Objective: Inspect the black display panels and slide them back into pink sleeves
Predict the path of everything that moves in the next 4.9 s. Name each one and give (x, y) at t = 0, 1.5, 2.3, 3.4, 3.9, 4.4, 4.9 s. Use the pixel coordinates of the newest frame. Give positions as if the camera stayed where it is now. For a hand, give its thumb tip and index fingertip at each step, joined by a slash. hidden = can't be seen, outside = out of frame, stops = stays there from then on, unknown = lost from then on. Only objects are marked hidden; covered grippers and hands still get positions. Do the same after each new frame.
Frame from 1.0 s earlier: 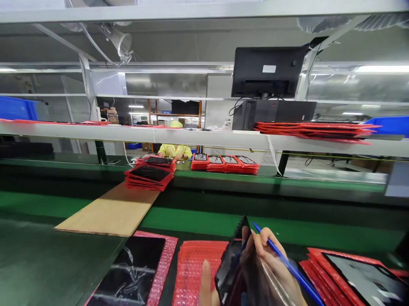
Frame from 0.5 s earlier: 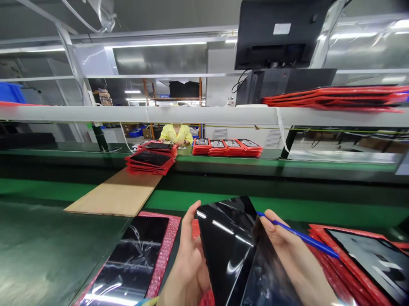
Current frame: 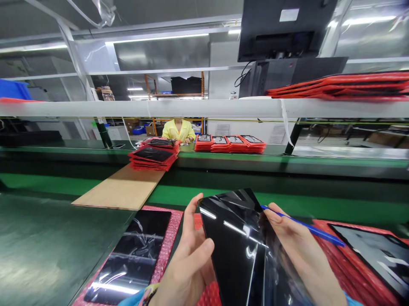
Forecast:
black display panel: (246, 255) (261, 298) (234, 292) (224, 299) (163, 277) (137, 267) (162, 227)
blue pen: hidden (284, 235) (275, 258) outside outside outside outside
pink bubble sleeve: (208, 293) (208, 293) (208, 293) (208, 293) (178, 277) (163, 268) (166, 204)
left hand: (211, 231)/(195, 193) (215, 227)/(200, 199) (196, 237)/(183, 216) (192, 272)/(190, 243) unknown

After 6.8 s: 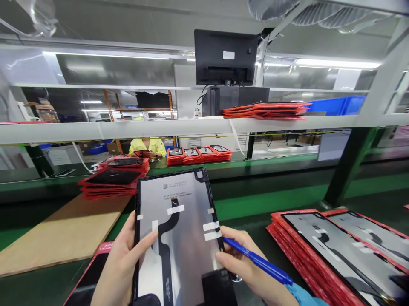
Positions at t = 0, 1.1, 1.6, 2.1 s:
black display panel: (179, 242) (206, 244) (211, 236) (191, 235)
blue pen: (257, 260) hidden hidden (265, 256)
left hand: (161, 223)/(146, 201) (193, 268)/(214, 253) (166, 236)/(166, 245) (137, 227)/(137, 225)

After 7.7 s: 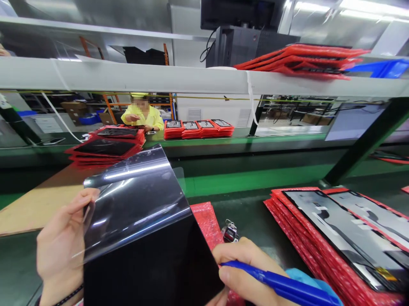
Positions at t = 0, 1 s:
black display panel: (144, 242) (148, 235)
blue pen: (278, 283) (260, 251)
left hand: (87, 211)/(89, 205) (101, 201)/(96, 201)
right hand: (217, 268)/(214, 282) (214, 254)/(231, 267)

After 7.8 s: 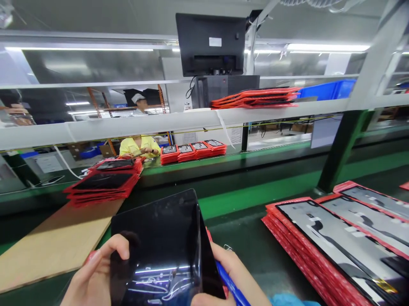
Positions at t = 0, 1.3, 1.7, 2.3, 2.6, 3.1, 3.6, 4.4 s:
black display panel: (163, 259) (166, 292) (190, 271) (182, 273) (177, 275) (178, 276) (177, 299) outside
blue pen: (231, 286) (272, 250) (250, 231) (247, 224) (248, 220) (251, 218) (239, 235) (248, 256)
right hand: outside/(184, 244) (244, 249)/(252, 252) (227, 219)/(232, 216) (219, 215)/(227, 213) (224, 215)/(231, 204) (227, 215)/(231, 204) (213, 227)/(220, 209) (227, 248)/(226, 246)

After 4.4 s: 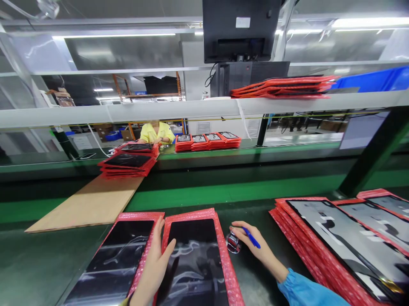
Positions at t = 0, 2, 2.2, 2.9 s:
black display panel: (193, 265) (106, 269) stops
blue pen: (251, 237) (244, 285) (244, 282) (249, 271)
left hand: (173, 235)/(162, 217) (115, 241)/(111, 233) (149, 257)/(149, 249) (183, 258)/(180, 250)
right hand: (233, 228)/(231, 227) (216, 280)/(230, 289) (216, 279)/(231, 288) (219, 258)/(224, 274)

